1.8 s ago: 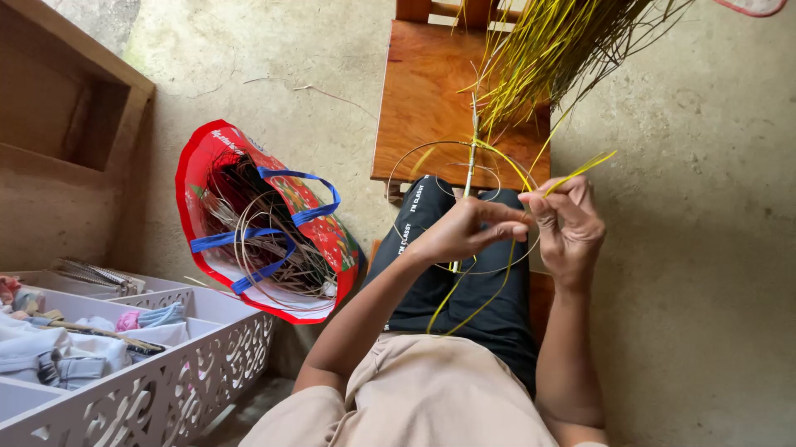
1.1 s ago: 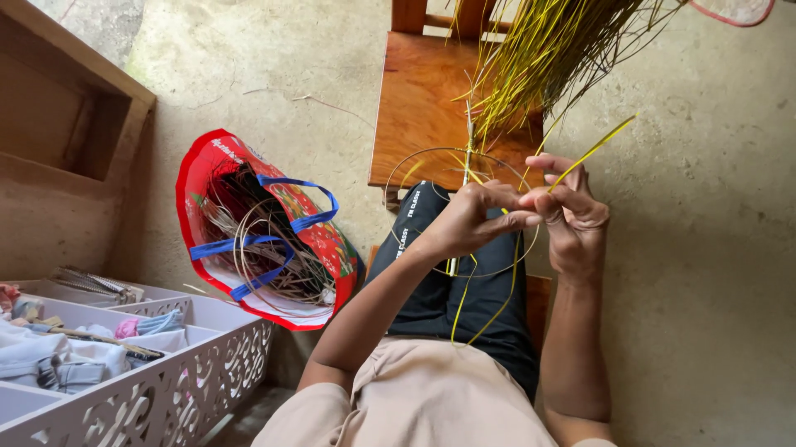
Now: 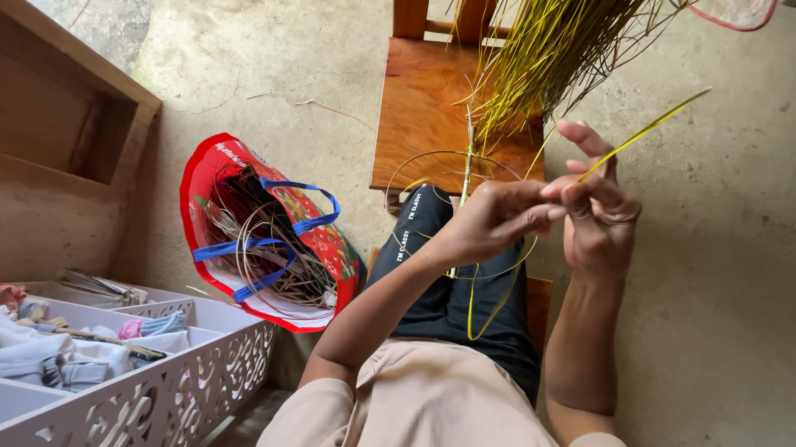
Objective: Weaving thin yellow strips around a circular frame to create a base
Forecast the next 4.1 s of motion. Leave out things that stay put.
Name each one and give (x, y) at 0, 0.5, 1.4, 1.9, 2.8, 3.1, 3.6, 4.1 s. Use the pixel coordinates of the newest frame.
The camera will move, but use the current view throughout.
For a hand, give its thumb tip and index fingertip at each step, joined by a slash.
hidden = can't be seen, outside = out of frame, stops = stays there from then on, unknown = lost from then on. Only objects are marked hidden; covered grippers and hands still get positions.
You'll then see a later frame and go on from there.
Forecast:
thin yellow strip: (553, 202) (557, 162) (519, 210) (553, 218) (444, 245) (456, 247) (459, 257) (456, 268)
left hand: (560, 217)/(568, 212) (570, 161)/(580, 157) (464, 259)/(446, 263) (462, 259)/(457, 263) (368, 234)/(328, 226) (447, 251)/(447, 241) (454, 260)/(449, 258) (451, 293)/(450, 273)
right hand: (570, 189)/(549, 192) (546, 205)/(546, 233) (528, 205)/(515, 214) (575, 206)/(559, 220) (466, 249)/(461, 245) (466, 254)/(462, 251) (466, 264)/(463, 262) (463, 278)/(466, 278)

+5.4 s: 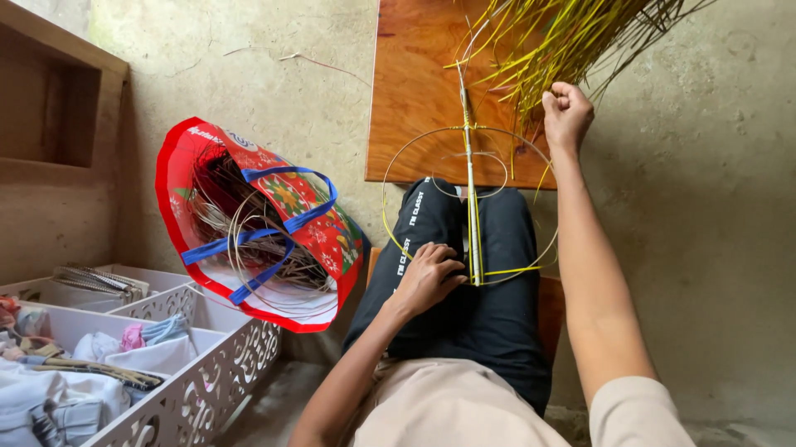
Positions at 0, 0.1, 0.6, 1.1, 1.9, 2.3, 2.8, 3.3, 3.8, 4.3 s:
thin yellow strip: (550, 106) (545, 98) (562, 157) (527, 189) (478, 269) (492, 264) (491, 251) (476, 265) (454, 238) (466, 263)
left hand: (466, 279)/(463, 268) (463, 272)/(461, 261) (533, 242)/(541, 235) (483, 309)/(486, 311) (391, 252)/(396, 252) (361, 242)/(357, 241) (483, 270)/(490, 247) (463, 259)/(464, 272) (311, 247)/(320, 263) (475, 266)/(481, 262)
right hand: (548, 91)/(554, 84) (539, 83)/(546, 78) (498, 236)/(494, 239) (513, 300)/(512, 311) (436, 293)/(432, 291) (525, 261)/(521, 264) (483, 255)/(486, 264) (471, 274)/(467, 269) (564, 233)/(561, 235) (486, 268)/(478, 246)

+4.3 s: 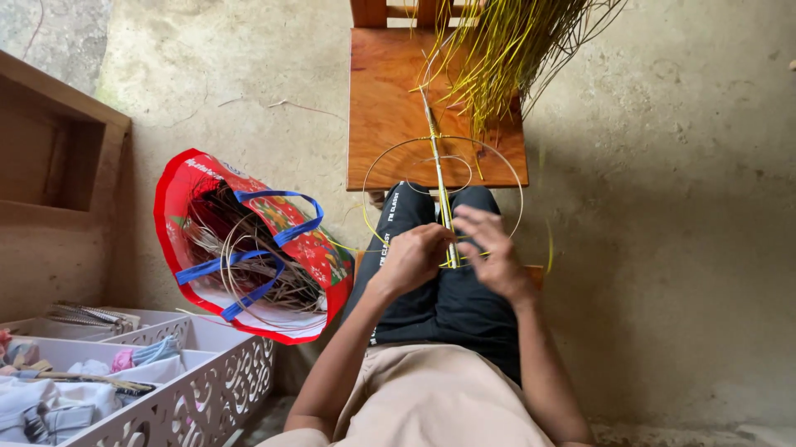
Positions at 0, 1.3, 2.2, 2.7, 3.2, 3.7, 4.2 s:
thin yellow strip: (442, 242) (442, 234) (454, 244) (453, 249) (464, 248) (458, 250) (456, 250)
left hand: (451, 245)/(455, 240) (430, 234)/(434, 238) (455, 257)/(455, 257) (448, 252)/(448, 254) (440, 246)/(440, 248) (448, 253)/(446, 249) (448, 250)/(443, 250)
right hand: (459, 242)/(449, 223) (449, 234)/(445, 233) (463, 252)/(453, 243) (455, 254)/(450, 246) (475, 250)/(478, 255) (467, 249)/(468, 253) (462, 249)/(461, 249)

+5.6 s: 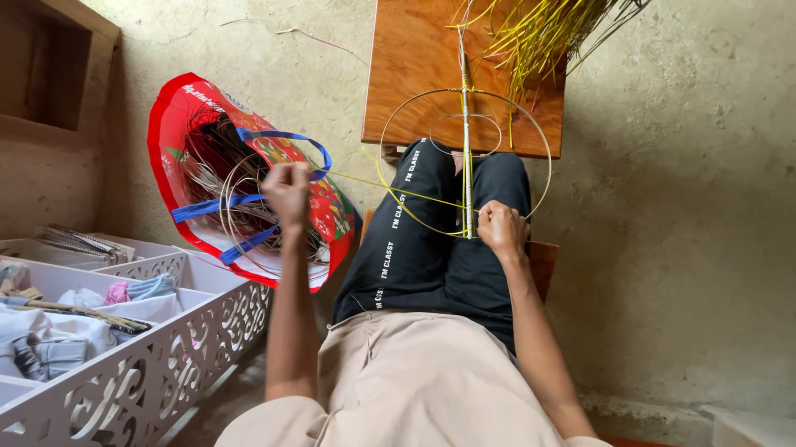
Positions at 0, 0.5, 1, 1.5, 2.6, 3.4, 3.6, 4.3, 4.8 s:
thin yellow strip: (410, 194) (458, 204) (434, 195) (477, 212) (472, 207) (462, 206) (462, 202) (467, 146) (470, 132)
left hand: (301, 162)/(306, 168) (462, 207)/(457, 201) (370, 182)/(374, 183) (460, 195)/(471, 187) (476, 212)/(475, 218) (453, 214)/(457, 215) (451, 207)/(445, 202) (475, 138)/(471, 142) (475, 128)/(474, 137)
right hand: (487, 213)/(481, 217) (484, 213)/(482, 216) (490, 214)/(489, 219) (480, 214)/(478, 216) (484, 214)/(476, 206) (479, 225)/(480, 226) (473, 211)/(479, 198) (462, 203)/(465, 211) (456, 221)/(468, 220)

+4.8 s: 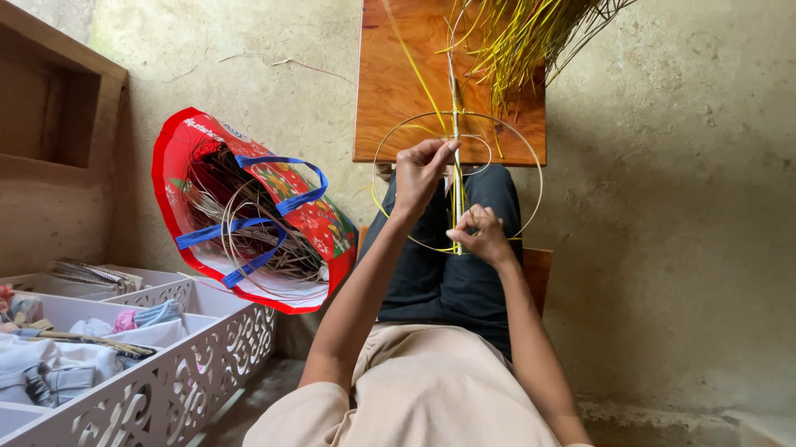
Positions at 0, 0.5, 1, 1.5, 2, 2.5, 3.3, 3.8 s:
thin yellow strip: (451, 147) (491, 172) (499, 172) (506, 165) (485, 171) (457, 195) (496, 229) (527, 215)
left hand: (457, 143)/(457, 151) (501, 176)/(498, 172) (504, 182)/(501, 178) (511, 174)/(507, 176) (482, 145)/(483, 154) (460, 170)/(459, 177) (467, 262)/(461, 279) (419, 281)/(415, 290)
right hand: (448, 232)/(460, 231) (476, 193)/(473, 187) (469, 210)/(494, 165) (481, 203)/(478, 221) (503, 220)/(496, 209) (549, 264)/(560, 189) (555, 174)/(542, 167) (645, 165)/(631, 156)

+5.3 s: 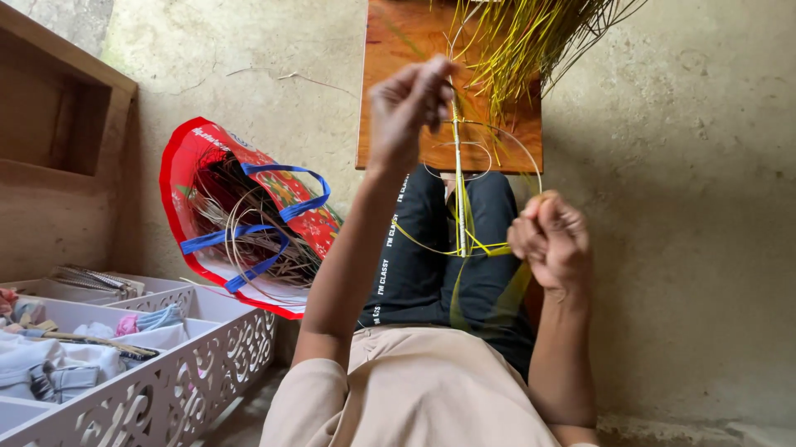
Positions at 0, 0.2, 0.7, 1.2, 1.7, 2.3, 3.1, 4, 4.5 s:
circular hoop frame with central ribs: (459, 186) (459, 186) (459, 186) (459, 186) (446, 166) (467, 193) stops
thin yellow strip: (459, 252) (459, 252) (459, 252) (459, 252) (450, 250) (467, 257) stops
thin yellow strip: (504, 242) (543, 243) (539, 191) (513, 184) (539, 211) (541, 208) (586, 201) (549, 185) (545, 198)
left hand: (438, 65)/(455, 72) (491, 129)/(496, 90) (534, 199)/(535, 223) (457, 166)/(421, 120) (448, 256)/(438, 255) (469, 251)/(452, 244) (469, 233)/(467, 236) (471, 234)/(471, 231) (457, 240)/(453, 236)
right hand: (547, 209)/(528, 219) (578, 186)/(557, 201) (599, 158)/(574, 125) (514, 191)/(492, 206) (546, 221)/(521, 239) (547, 215)/(524, 233) (590, 205)/(566, 216) (484, 239)/(485, 238) (484, 248)/(486, 249)

